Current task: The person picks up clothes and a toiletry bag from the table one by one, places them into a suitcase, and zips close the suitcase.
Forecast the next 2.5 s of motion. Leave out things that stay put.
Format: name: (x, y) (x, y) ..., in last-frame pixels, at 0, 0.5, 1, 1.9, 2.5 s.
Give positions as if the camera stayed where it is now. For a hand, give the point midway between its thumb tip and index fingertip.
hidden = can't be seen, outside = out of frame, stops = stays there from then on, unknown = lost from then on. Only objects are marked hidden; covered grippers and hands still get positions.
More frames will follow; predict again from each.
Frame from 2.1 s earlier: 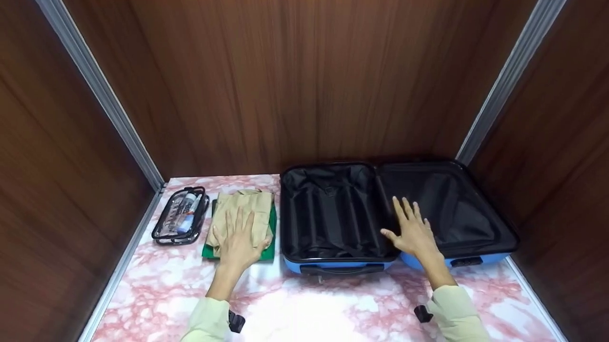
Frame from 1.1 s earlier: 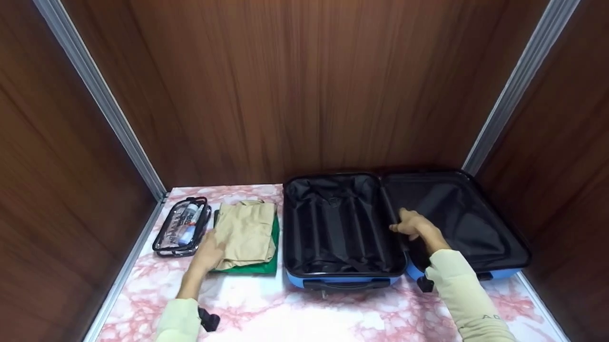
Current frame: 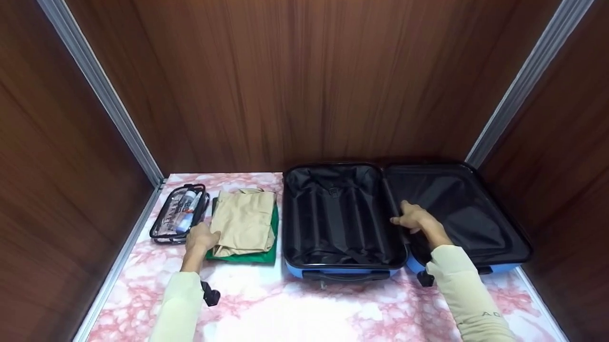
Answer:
left hand: (220, 230) (223, 225) (227, 221) (237, 219) (235, 214)

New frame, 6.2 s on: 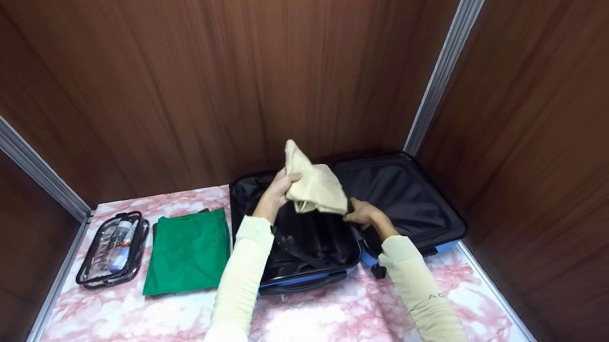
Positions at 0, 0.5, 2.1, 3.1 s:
folded beige garment: (315, 184) (298, 215) hidden (306, 220)
left hand: (306, 167) (287, 220) unknown

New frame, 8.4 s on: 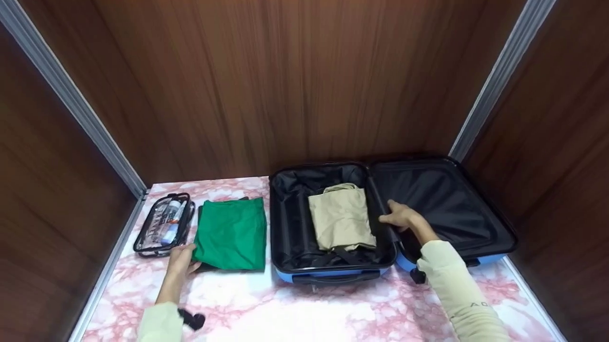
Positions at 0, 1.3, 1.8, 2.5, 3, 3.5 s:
folded bright green garment: (231, 234) (233, 228) (233, 229) (238, 219) (236, 214) (236, 206)
left hand: (200, 242) (219, 235) (222, 227) (231, 205) (232, 196) (230, 185)

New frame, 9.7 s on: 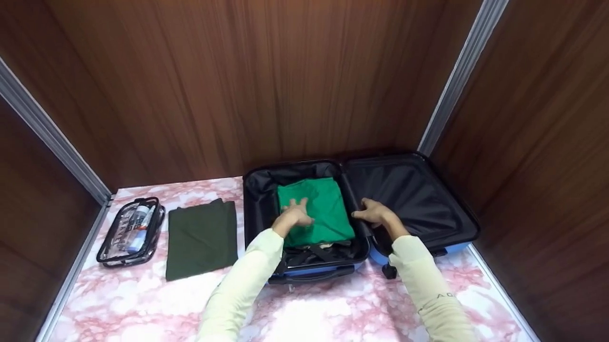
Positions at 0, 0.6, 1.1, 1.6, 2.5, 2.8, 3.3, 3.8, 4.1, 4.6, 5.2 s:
left hand: (314, 206) (319, 206) (285, 198) (250, 208) (197, 230) (184, 242) (178, 253) (183, 255) (189, 255) (192, 251) (193, 249)

